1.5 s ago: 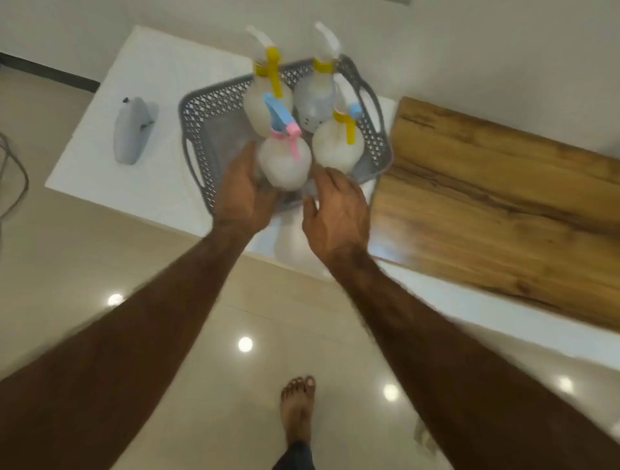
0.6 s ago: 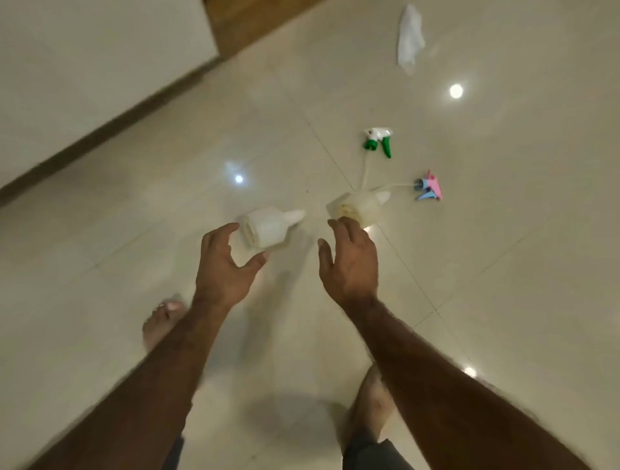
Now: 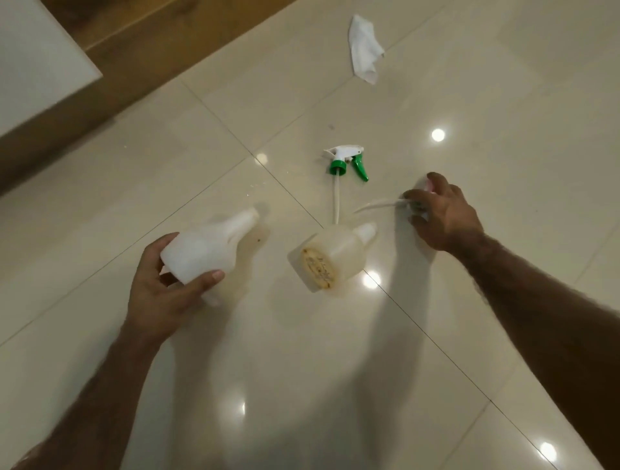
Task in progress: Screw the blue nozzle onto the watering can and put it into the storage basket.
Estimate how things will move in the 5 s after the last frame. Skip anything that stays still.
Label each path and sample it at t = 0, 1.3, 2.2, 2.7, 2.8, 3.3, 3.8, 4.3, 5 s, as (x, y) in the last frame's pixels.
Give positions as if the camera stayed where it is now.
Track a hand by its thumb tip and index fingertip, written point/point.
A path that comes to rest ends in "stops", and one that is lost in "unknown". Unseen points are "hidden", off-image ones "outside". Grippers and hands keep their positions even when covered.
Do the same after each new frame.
white translucent spray bottle body: (205, 250) (273, 203) (245, 192) (252, 193) (258, 192) (274, 189) (265, 190) (287, 174) (307, 174)
pink nozzle with blue trigger: (422, 197) (409, 175) (405, 173) (396, 174) (390, 173) (355, 182) (352, 197) (370, 119) (375, 109)
left hand: (223, 274)/(186, 232) (269, 225)/(259, 181) (226, 203)/(240, 189) (239, 202)/(246, 185) (246, 202)/(249, 180) (268, 199)/(259, 166) (256, 190)/(256, 170) (261, 167)/(281, 175) (291, 180)/(294, 174)
right hand: (415, 218)/(409, 197) (387, 196)/(392, 174) (382, 179)/(385, 159) (372, 189)/(375, 169) (364, 193)/(366, 170) (329, 206)/(340, 158) (346, 185)/(346, 155) (399, 130)/(348, 127) (353, 125)/(355, 138)

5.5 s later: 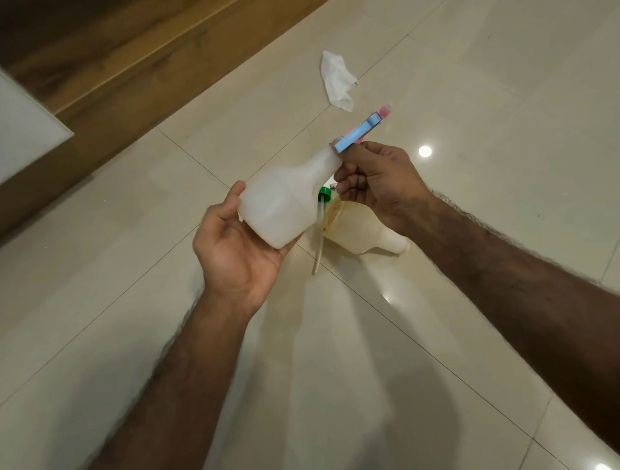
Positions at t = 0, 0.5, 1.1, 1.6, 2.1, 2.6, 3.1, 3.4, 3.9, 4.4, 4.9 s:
white translucent spray bottle body: (285, 201) (279, 212) (292, 201) (290, 198) (294, 200) (295, 197) hidden hidden hidden hidden hidden
pink nozzle with blue trigger: (361, 131) (351, 135) (361, 126) (372, 129) (373, 128) (375, 120) hidden hidden hidden hidden hidden
left hand: (246, 195)/(261, 191) (206, 189)/(264, 197) (258, 194)/(267, 191) (269, 200)/(261, 178) (281, 192)/(259, 173) (310, 242)/(264, 175) unknown
right hand: (337, 146)/(335, 158) (326, 151)/(326, 167) (336, 141)/(340, 156) (342, 141)/(343, 159) (344, 143)/(344, 162) (344, 139)/(354, 160) unknown

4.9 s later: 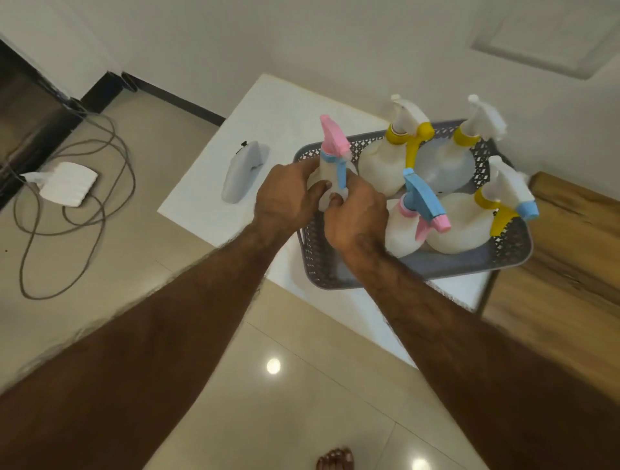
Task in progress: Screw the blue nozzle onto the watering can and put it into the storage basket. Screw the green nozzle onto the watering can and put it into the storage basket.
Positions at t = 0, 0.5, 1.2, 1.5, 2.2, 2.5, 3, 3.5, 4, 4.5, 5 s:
left hand: (328, 178)/(322, 164) (363, 256)/(355, 244) outside outside outside outside outside outside outside outside outside
right hand: (339, 194)/(337, 183) (400, 263)/(393, 252) outside outside outside outside outside outside outside outside outside

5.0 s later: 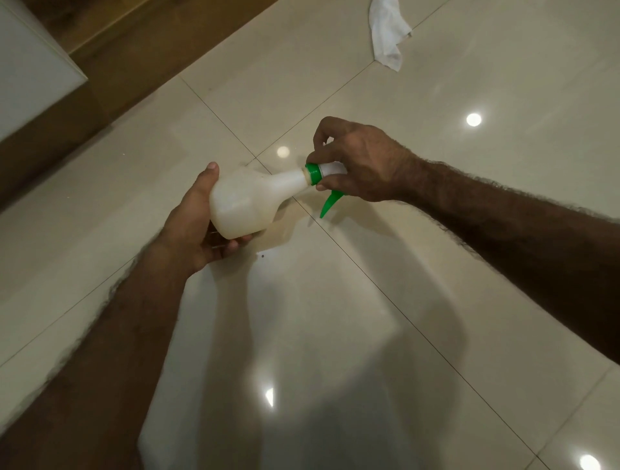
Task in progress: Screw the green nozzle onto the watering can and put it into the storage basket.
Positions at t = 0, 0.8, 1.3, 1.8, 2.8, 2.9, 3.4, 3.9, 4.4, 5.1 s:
yellowish translucent spray bottle body: (250, 201) (247, 190) (260, 185) (260, 172) (260, 176) (261, 180) (256, 235) hidden hidden hidden
green and white spray nozzle: (327, 177) (336, 184) (340, 182) (342, 175) (338, 179) (340, 177) (281, 111) hidden hidden hidden
left hand: (217, 165)/(242, 195) (187, 142)/(243, 170) (226, 149)/(250, 165) (225, 160)/(241, 145) (249, 176)/(252, 140) (265, 198)/(261, 153) (262, 282)/(240, 208) unknown
right hand: (321, 184)/(313, 169) (324, 191)/(322, 179) (328, 186)/(328, 173) (329, 181)/(328, 166) (329, 180)/(323, 179) (329, 180)/(320, 174) (286, 215)/(253, 195) unknown

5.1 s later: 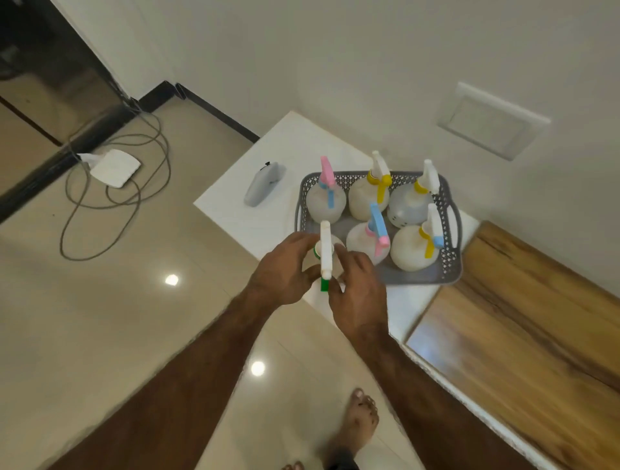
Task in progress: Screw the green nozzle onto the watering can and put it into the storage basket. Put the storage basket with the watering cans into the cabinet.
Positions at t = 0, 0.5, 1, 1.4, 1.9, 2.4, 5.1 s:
grey plastic storage basket: (378, 229) (378, 229) (378, 229) (378, 229) (368, 230) (410, 277) outside
white translucent spray bottle body: (325, 202) (325, 202) (325, 202) (325, 202) (326, 200) (379, 216) outside
pink nozzle with blue trigger: (327, 177) (327, 177) (327, 177) (327, 177) (325, 177) (393, 190) outside
yellowish translucent spray bottle body: (323, 264) (323, 239) (324, 238) (324, 238) (324, 238) (354, 261) outside
green and white spray nozzle: (325, 254) (317, 233) (324, 222) (324, 222) (321, 223) (359, 246) outside
spray bottle with blue nozzle and pink trigger: (369, 239) (369, 239) (369, 239) (369, 239) (371, 247) (405, 294) outside
spray bottle with blue-tipped white and yellow nozzle: (416, 246) (416, 246) (416, 246) (416, 246) (415, 252) (456, 324) outside
spray bottle with yellow-tipped white nozzle: (369, 196) (369, 196) (369, 196) (369, 196) (369, 197) (432, 235) outside
bluish spray bottle with white nozzle and yellow collar: (411, 203) (411, 203) (411, 203) (411, 203) (411, 207) (476, 269) outside
left hand: (322, 268)/(322, 237) (317, 245)/(314, 230) (288, 232)/(282, 226) (296, 217)/(305, 223) unknown
right hand: (330, 277)/(339, 246) (328, 254)/(336, 233) (392, 271)/(392, 274) (472, 233)/(468, 239) (460, 231)/(452, 240) (535, 329)/(512, 334) outside

